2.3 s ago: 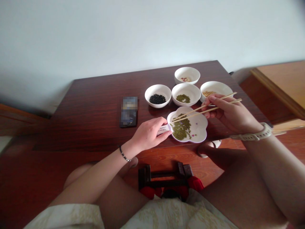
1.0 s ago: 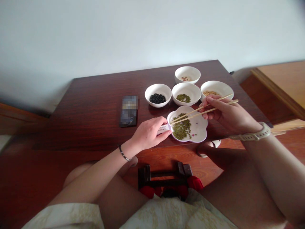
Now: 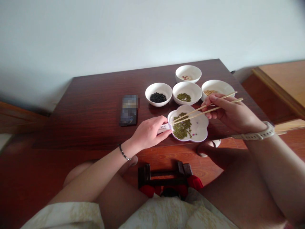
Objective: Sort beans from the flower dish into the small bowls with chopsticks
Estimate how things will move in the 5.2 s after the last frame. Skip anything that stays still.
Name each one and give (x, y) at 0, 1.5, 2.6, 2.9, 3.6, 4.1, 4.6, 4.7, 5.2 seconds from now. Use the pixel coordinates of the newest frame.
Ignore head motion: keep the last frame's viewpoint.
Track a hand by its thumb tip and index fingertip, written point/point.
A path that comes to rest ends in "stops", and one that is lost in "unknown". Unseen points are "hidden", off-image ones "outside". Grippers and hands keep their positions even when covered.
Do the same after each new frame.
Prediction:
pair of wooden chopsticks: (207, 109) (207, 110) (207, 110) (207, 110) (216, 104) (208, 110) (209, 108) (212, 105) (227, 94)
right hand: (205, 96)/(204, 107) (206, 98)/(205, 106) (206, 98)/(205, 107) (206, 98)/(205, 108) (216, 92)/(217, 100) (205, 98)/(206, 107) (208, 96)/(210, 104) (213, 93)/(215, 101) (229, 83)/(231, 90)

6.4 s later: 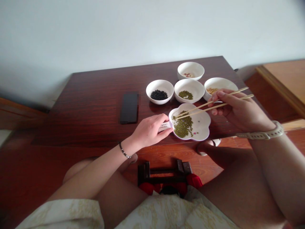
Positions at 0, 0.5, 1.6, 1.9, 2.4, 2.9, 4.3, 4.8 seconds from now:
pair of wooden chopsticks: (213, 105) (231, 91) (208, 112) (210, 112) (211, 112) (217, 106) (221, 104) (220, 104)
right hand: (213, 92)/(214, 101) (236, 80)/(237, 87) (208, 98)/(206, 109) (210, 97)/(207, 110) (210, 97)/(208, 109) (218, 92)/(220, 101) stops

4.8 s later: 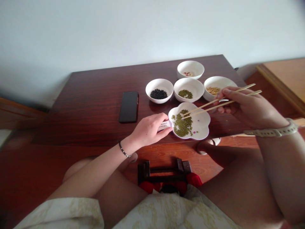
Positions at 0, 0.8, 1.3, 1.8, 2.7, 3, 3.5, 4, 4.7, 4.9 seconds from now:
pair of wooden chopsticks: (221, 102) (230, 93) (237, 87) (247, 86) (240, 115) (250, 129) (231, 145) (227, 140) (220, 139) (226, 135)
flower-shaped dish with handle: (189, 122) (189, 121) (191, 122) (191, 123) (184, 133) (182, 135) (183, 135) (183, 136) stops
left hand: (170, 128)/(167, 125) (171, 127)/(167, 126) (171, 127)/(168, 125) (171, 124)/(168, 124) (169, 136)/(162, 133) (167, 138)/(160, 136) (169, 139)/(161, 136) (169, 140)/(161, 137) (168, 142)/(161, 140) (168, 142)/(161, 141)
right hand: (218, 91)/(219, 99) (234, 80)/(234, 87) (242, 74)/(243, 81) (262, 62)/(256, 79) (281, 89)/(253, 108) (287, 107)/(249, 121) (267, 127)/(229, 137) (260, 121)/(227, 132) (241, 125)/(218, 131) (249, 119)/(227, 129)

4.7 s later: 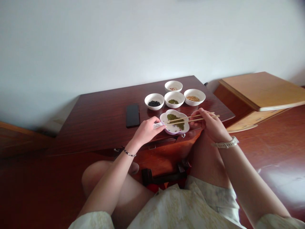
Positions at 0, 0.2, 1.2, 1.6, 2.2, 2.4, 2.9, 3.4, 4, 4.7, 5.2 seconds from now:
pair of wooden chopsticks: (193, 119) (197, 117) (208, 116) (203, 116) (195, 104) (191, 103) (187, 105) (183, 106) (183, 106) (199, 93) (191, 102)
left hand: (166, 126)/(162, 127) (166, 126)/(162, 127) (167, 127)/(162, 127) (167, 127)/(162, 128) (166, 126)/(162, 127) (165, 122)/(161, 126) (163, 117)/(160, 123) (162, 115)/(160, 123) (163, 113)/(160, 122) (160, 117)/(159, 124) (162, 117)/(160, 123)
right hand: (198, 107)/(193, 116) (202, 105)/(198, 115) (215, 102)/(209, 113) (205, 106)/(205, 112) (195, 92)/(195, 101) (189, 91)/(190, 98) (186, 95)/(187, 103) (184, 96)/(184, 105) (183, 96)/(184, 104) (202, 82)/(201, 89) (190, 92)/(192, 100)

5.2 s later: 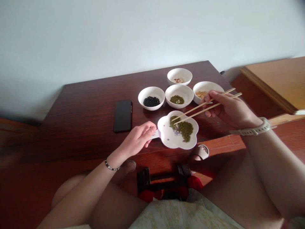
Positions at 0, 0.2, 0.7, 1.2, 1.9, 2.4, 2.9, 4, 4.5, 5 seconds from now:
pair of wooden chopsticks: (206, 107) (206, 107) (208, 106) (207, 108) (219, 93) (208, 108) (208, 107) (215, 101) (214, 107) (214, 107)
right hand: (207, 92)/(207, 103) (207, 92)/(207, 102) (208, 91)/(209, 103) (205, 92)/(205, 104) (226, 78)/(225, 88) (208, 92)/(207, 103) (207, 92)/(208, 104) (218, 84)/(219, 96) (212, 92)/(213, 104) (212, 92)/(213, 104)

